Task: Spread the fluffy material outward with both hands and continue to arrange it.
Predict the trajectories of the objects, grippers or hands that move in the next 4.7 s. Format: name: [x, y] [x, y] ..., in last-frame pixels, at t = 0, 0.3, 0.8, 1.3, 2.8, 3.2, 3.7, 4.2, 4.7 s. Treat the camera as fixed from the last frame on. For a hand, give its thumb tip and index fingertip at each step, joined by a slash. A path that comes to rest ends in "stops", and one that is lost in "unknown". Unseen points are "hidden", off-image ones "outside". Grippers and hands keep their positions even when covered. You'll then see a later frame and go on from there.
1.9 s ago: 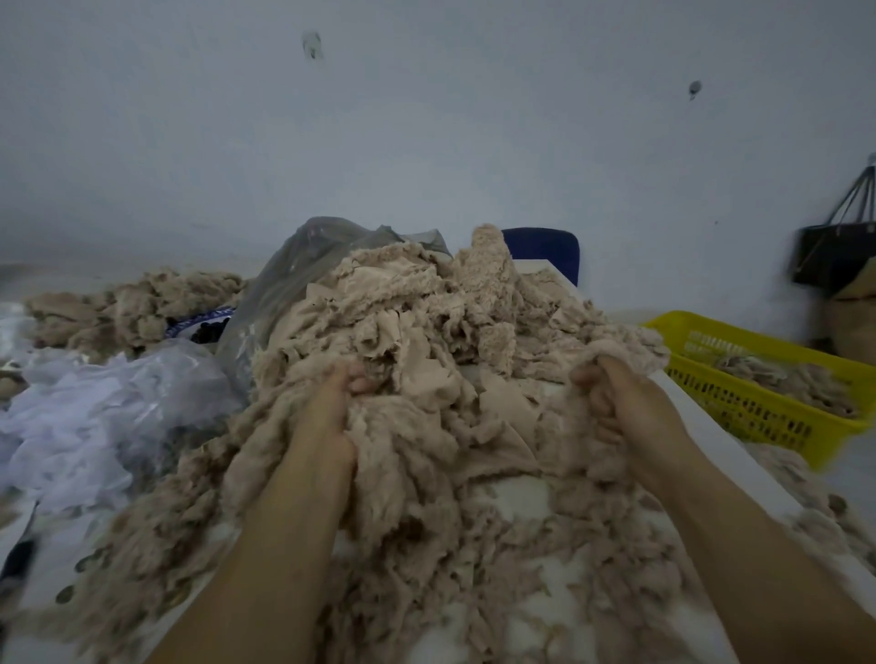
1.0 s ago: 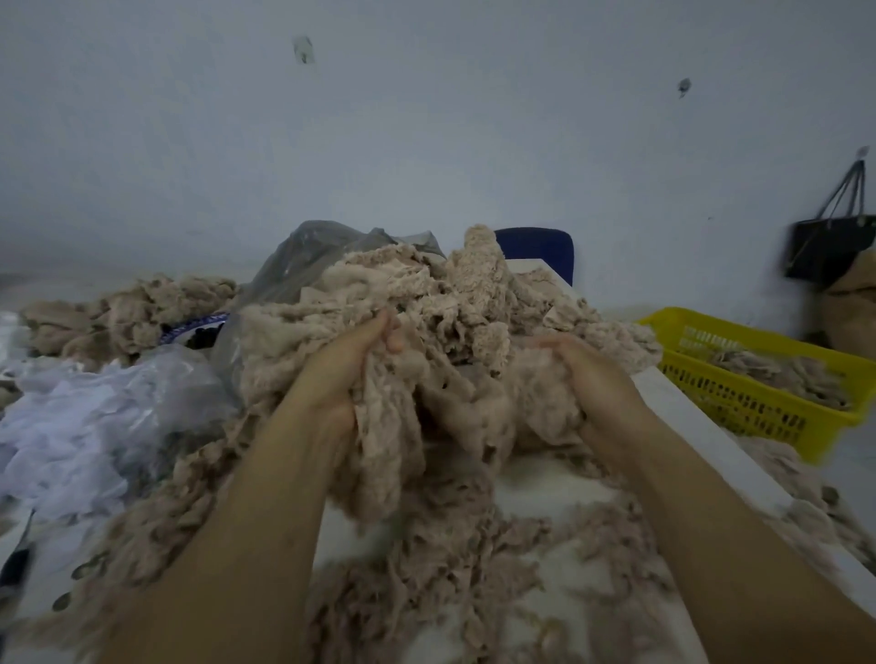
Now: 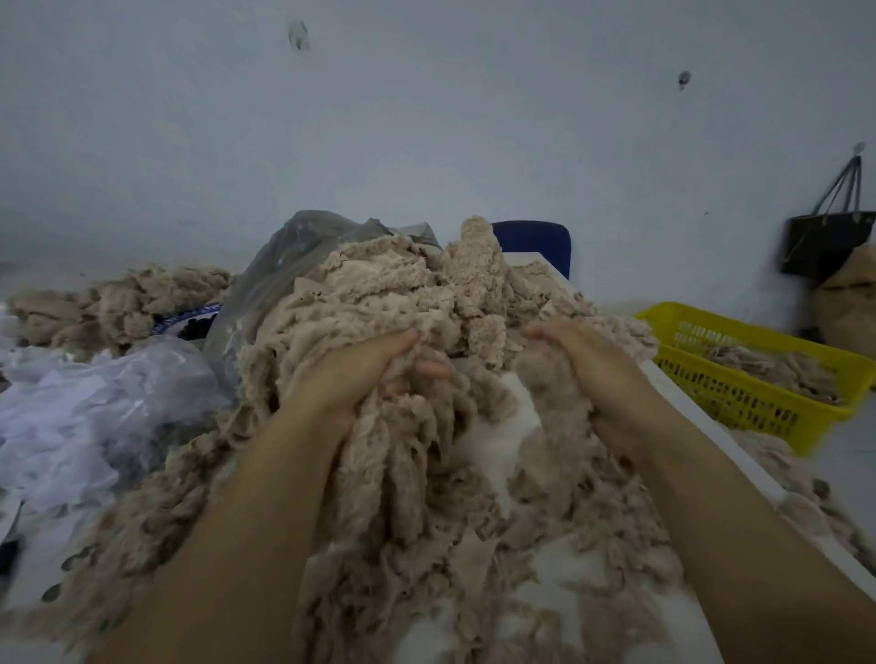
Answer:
beige fluffy fabric length: [397, 431] [467, 423] [415, 430] [364, 387] [465, 394] [461, 397] [460, 385] [465, 403] [477, 427]
left hand: [420, 335]/[442, 357] [531, 364]/[521, 416] [397, 314]/[411, 334] [368, 279]/[394, 298] [378, 346]/[408, 351] [335, 345]/[344, 348] [478, 349]/[490, 375] [408, 342]/[422, 357] [445, 374]/[465, 403]
right hand: [531, 324]/[514, 336] [486, 261]/[479, 287] [447, 367]/[437, 359] [553, 378]/[539, 391] [562, 343]/[548, 332] [586, 367]/[574, 352] [464, 375]/[464, 342] [525, 369]/[510, 386] [504, 362]/[491, 374]

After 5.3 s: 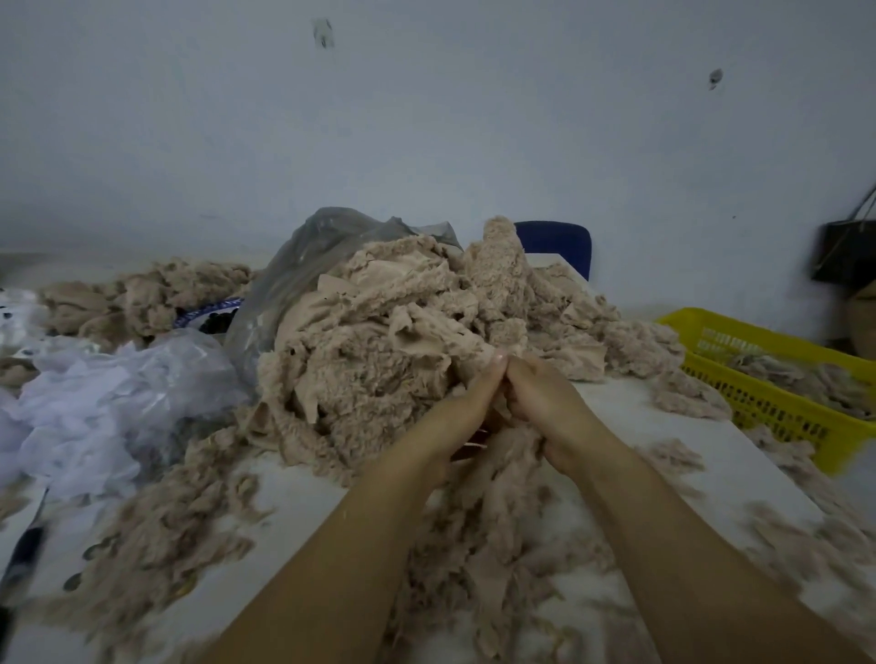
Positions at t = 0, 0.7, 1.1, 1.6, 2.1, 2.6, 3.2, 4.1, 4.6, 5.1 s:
beige fluffy fabric length: [486, 431] [550, 462] [557, 437] [444, 383] [381, 426] [383, 439] [475, 406] [409, 407] [347, 410] [399, 446]
left hand: [499, 345]/[516, 394] [368, 368]/[356, 367] [543, 341]/[566, 390] [375, 317]/[370, 334] [348, 296]/[344, 324] [357, 356]/[380, 368] [487, 335]/[510, 376] [416, 354]/[435, 357] [276, 320]/[275, 339] [382, 359]/[396, 376]
right hand: [499, 357]/[489, 375] [576, 386]/[587, 411] [518, 372]/[509, 383] [535, 413]/[536, 443] [471, 386]/[480, 396] [467, 324]/[474, 357] [521, 342]/[496, 353] [484, 367]/[477, 406] [529, 395]/[551, 431] [453, 346]/[456, 363]

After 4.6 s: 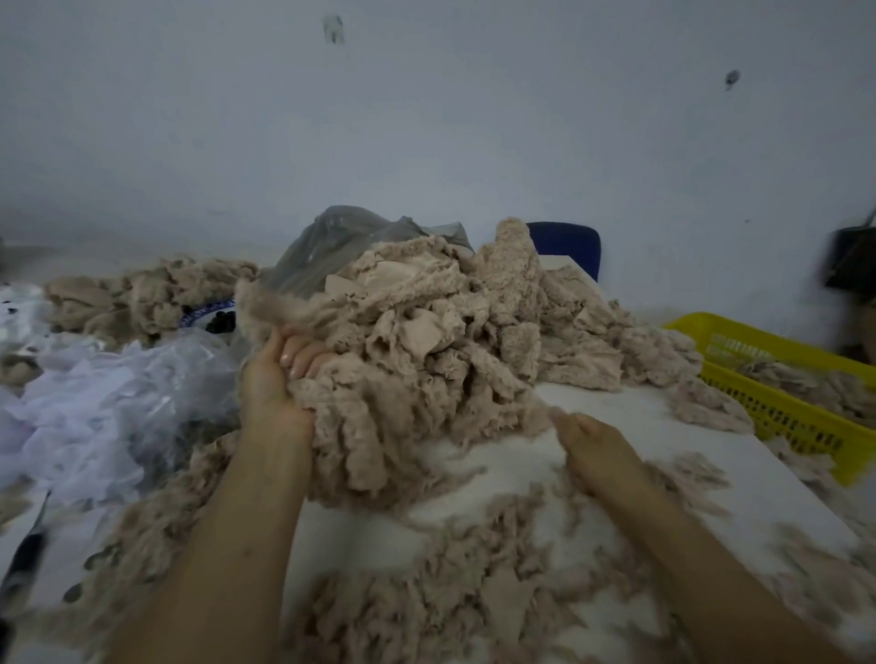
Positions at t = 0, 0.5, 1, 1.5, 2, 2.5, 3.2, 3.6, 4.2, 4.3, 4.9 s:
beige fluffy fabric length: [359, 418] [410, 452] [412, 425] [417, 427] [428, 396] [454, 381] [432, 438] [433, 438] [416, 400] [423, 383] [443, 426]
left hand: [286, 323]/[285, 344] [394, 364]/[409, 383] [389, 334]/[400, 347] [411, 344]/[392, 368] [422, 325]/[452, 359] [517, 380]/[491, 363] [410, 364]/[426, 380] [376, 357]/[400, 365] [392, 367]/[406, 384] [436, 365]/[438, 372] [458, 352]/[474, 360]
right hand: [546, 405]/[569, 443] [466, 351]/[469, 369] [550, 459]/[540, 445] [520, 379]/[512, 401] [592, 322]/[581, 310] [580, 328]/[585, 390] [555, 403]/[599, 435] [569, 421]/[593, 451] [577, 370]/[570, 407] [563, 366]/[557, 394] [585, 393]/[608, 437]

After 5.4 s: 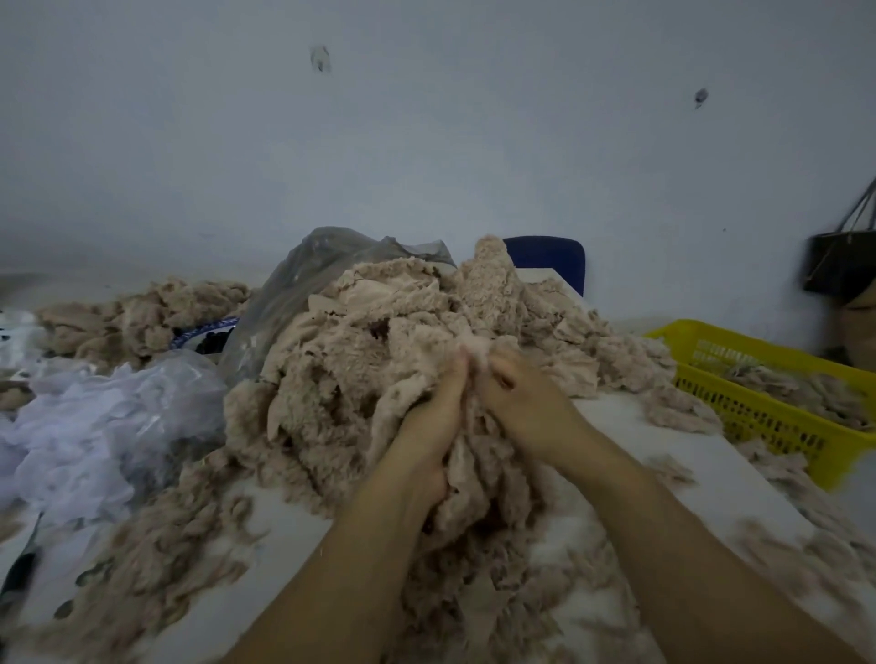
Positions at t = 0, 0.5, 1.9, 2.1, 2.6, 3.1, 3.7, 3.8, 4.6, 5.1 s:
beige fluffy fabric length: [458, 431] [368, 410] [622, 394] [595, 382] [700, 436] [776, 432] [776, 432] [776, 432] hidden hidden
beige fluffy fabric piece: hidden hidden [432, 382] [432, 382] [432, 382] [432, 382] [432, 369] [452, 376] [442, 380] [473, 427]
heap of small beige fluff scraps: [479, 602] [479, 602] [479, 602] [518, 618] [576, 615] [533, 641] [529, 599] stops
left hand: [468, 347]/[505, 375] [307, 293]/[352, 294] [473, 427]/[472, 471] [524, 466]/[528, 497] [548, 452]/[556, 477] [494, 436]/[517, 452] [435, 395]/[409, 390] [444, 398]/[448, 406] [333, 359]/[362, 376] [468, 356]/[489, 374]
right hand: [471, 372]/[469, 382] [553, 433]/[540, 446] [619, 342]/[601, 338] [606, 325]/[592, 322] [647, 404]/[625, 413] [512, 467]/[493, 483] [563, 393]/[547, 398] [518, 396]/[502, 406] [614, 383]/[602, 371] [493, 398]/[494, 414]

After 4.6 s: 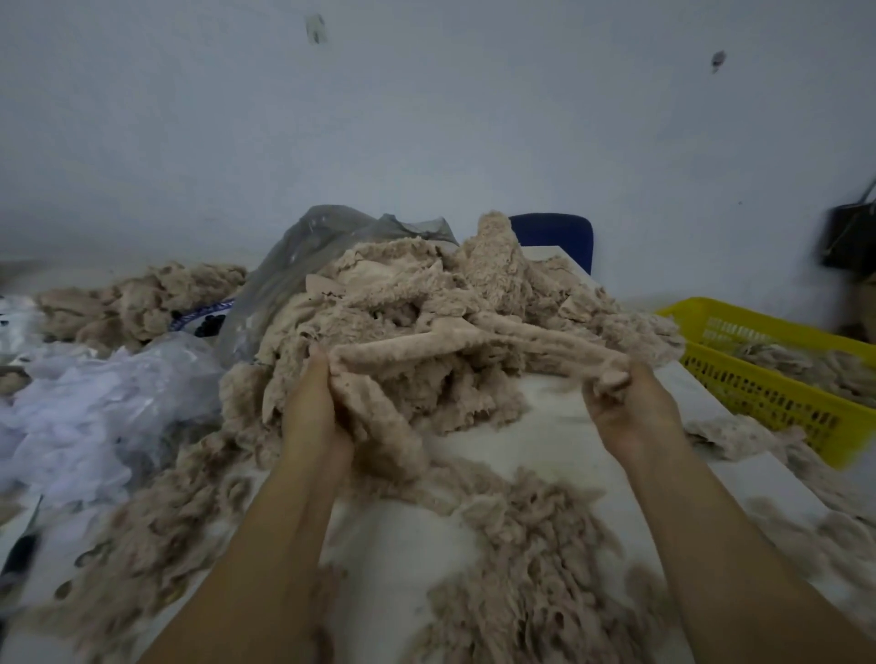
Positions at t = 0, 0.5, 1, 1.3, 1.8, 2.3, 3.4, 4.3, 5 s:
beige fluffy fabric piece: [438, 359] [470, 406] [445, 391] [446, 378] [411, 413] [437, 426] [469, 428] [461, 426] [475, 429]
left hand: [326, 339]/[357, 355] [466, 335]/[488, 352] [397, 323]/[404, 333] [395, 321]/[395, 331] [348, 339]/[350, 352] [449, 358]/[456, 370] [420, 371]/[453, 371] [386, 369]/[408, 360] [485, 364]/[510, 393]
right hand: [619, 360]/[607, 349] [492, 377]/[493, 394] [532, 378]/[527, 398] [500, 398]/[490, 389] [561, 403]/[593, 434] [501, 359]/[475, 407] [565, 380]/[526, 427] [532, 386]/[514, 387] [470, 406]/[450, 408]

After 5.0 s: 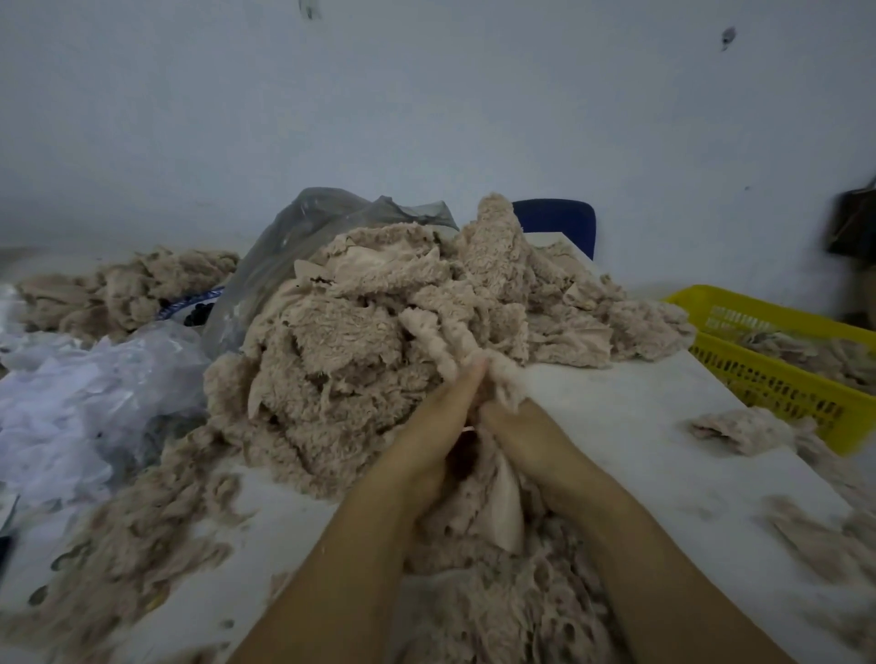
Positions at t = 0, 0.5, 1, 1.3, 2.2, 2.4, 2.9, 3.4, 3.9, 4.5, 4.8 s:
beige fluffy fabric piece: [479, 424] [467, 387] [540, 416] [536, 400] [459, 363] [422, 370] [409, 377] [399, 378] [347, 355] [442, 331] [451, 337]
left hand: [489, 354]/[515, 385] [388, 327]/[416, 320] [402, 321]/[425, 335] [563, 376]/[553, 394] [409, 289]/[426, 287] [381, 295]/[371, 303] [365, 299]/[366, 302] [341, 305]/[331, 313] [292, 297]/[318, 284] [381, 260]/[381, 265] [396, 269]/[395, 279]
right hand: [472, 399]/[451, 401] [495, 367]/[489, 402] [609, 338]/[560, 339] [537, 346]/[508, 363] [531, 374]/[514, 376] [572, 378]/[564, 364] [608, 388]/[632, 389] [647, 417]/[661, 408] [617, 388]/[634, 383] [527, 381]/[548, 404] [553, 388]/[569, 410]

